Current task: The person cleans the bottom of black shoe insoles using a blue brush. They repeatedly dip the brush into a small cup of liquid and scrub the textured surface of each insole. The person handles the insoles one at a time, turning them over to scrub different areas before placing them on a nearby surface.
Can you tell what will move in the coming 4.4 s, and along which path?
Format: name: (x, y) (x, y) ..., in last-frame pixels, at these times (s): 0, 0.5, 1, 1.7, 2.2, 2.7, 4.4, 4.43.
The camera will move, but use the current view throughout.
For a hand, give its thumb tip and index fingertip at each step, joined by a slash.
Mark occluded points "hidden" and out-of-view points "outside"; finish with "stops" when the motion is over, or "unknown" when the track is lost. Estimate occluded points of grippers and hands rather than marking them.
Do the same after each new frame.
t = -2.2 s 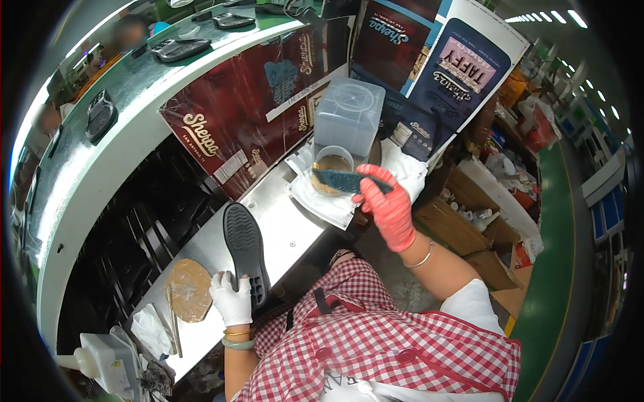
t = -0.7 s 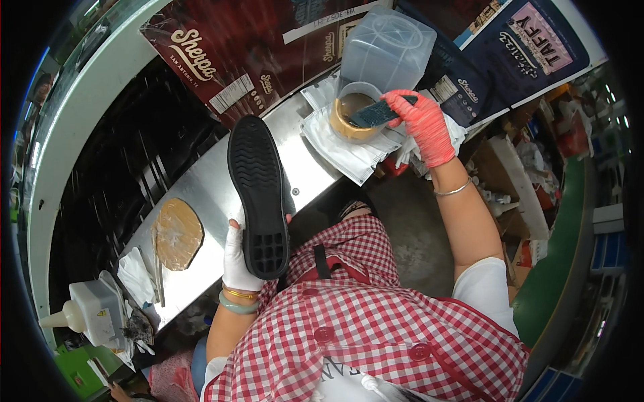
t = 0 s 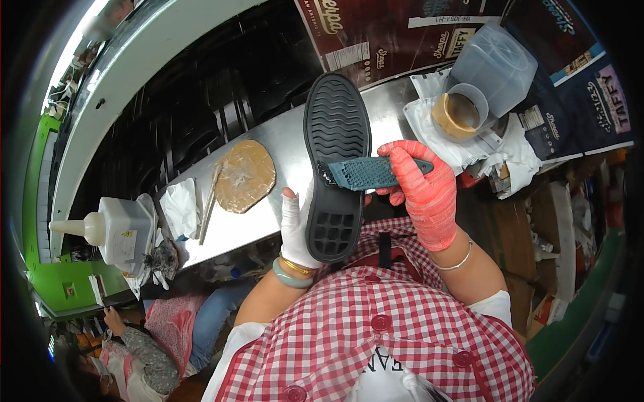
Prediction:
blue brush: (377, 172) (362, 214) (359, 230) (337, 228) (331, 230) (389, 224) (369, 176) (370, 176)
black shoe sole: (336, 166) (327, 159) (343, 168) (354, 224) (357, 227) (349, 226) (335, 158) (336, 158)
left hand: (278, 187)/(339, 173) (274, 177)/(328, 156) (283, 172)/(343, 156) (305, 164)/(370, 187) (306, 164)/(365, 199) (297, 165)/(358, 198) (303, 207)/(334, 176) (304, 209)/(334, 178)
right hand: (395, 152)/(381, 154) (374, 202)/(366, 195) (373, 220)/(363, 211) (334, 207)/(335, 209) (331, 213)/(329, 217) (409, 198)/(403, 203) (402, 158)/(380, 156) (401, 160)/(380, 157)

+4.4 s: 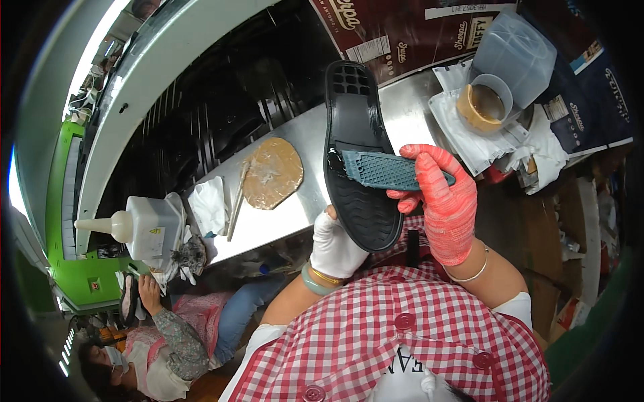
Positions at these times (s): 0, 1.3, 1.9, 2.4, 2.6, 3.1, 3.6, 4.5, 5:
blue brush: (394, 171) (404, 181) (383, 212) (350, 222) (323, 214) (297, 181) (318, 171) (394, 170) (314, 180)
black shoe sole: (360, 154) (371, 157) (362, 162) (359, 180) (350, 190) (322, 184) (327, 178) (332, 181) (324, 184)
left hand: (329, 205)/(359, 174) (334, 210)/(369, 178) (316, 187)/(356, 173) (303, 188)/(343, 182) (295, 185)/(334, 187) (286, 161)/(314, 177) (283, 152)/(308, 176) (287, 148)/(306, 177) (289, 156)/(316, 182)
right hand: (425, 154)/(404, 151) (422, 162)/(407, 163) (397, 195)/(385, 195) (359, 208)/(349, 205) (322, 198)/(320, 200) (291, 164)/(296, 170) (315, 152)/(319, 160) (398, 148)/(395, 156) (343, 206)/(327, 190)

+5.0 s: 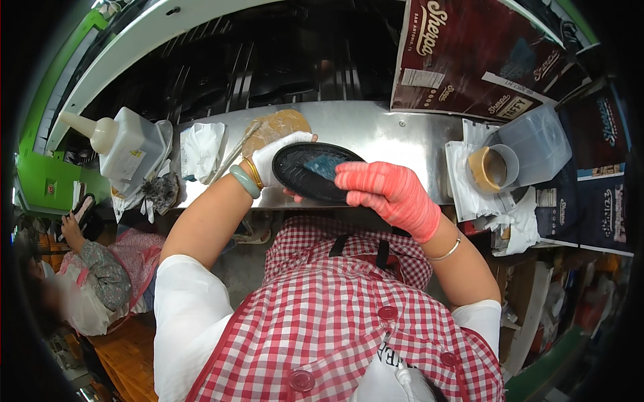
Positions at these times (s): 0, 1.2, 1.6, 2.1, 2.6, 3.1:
blue brush: (337, 169) (475, 169) (427, 168) (424, 162) (506, 187) (508, 181)
black shoe sole: (332, 175) outside outside outside outside hidden
black shoe sole: hidden (93, 26) (114, 9) (134, 7) (235, 13) (379, 176)
left hand: (310, 135)/(323, 169) outside outside (137, 10)/(127, 21) (182, 153)/(170, 110) (326, 185)/(348, 182)
right hand: (353, 203)/(346, 183) (509, 214)/(501, 182) (427, 201)/(436, 187) (426, 198)/(434, 181) (519, 212)/(520, 196) (519, 179)/(514, 176)

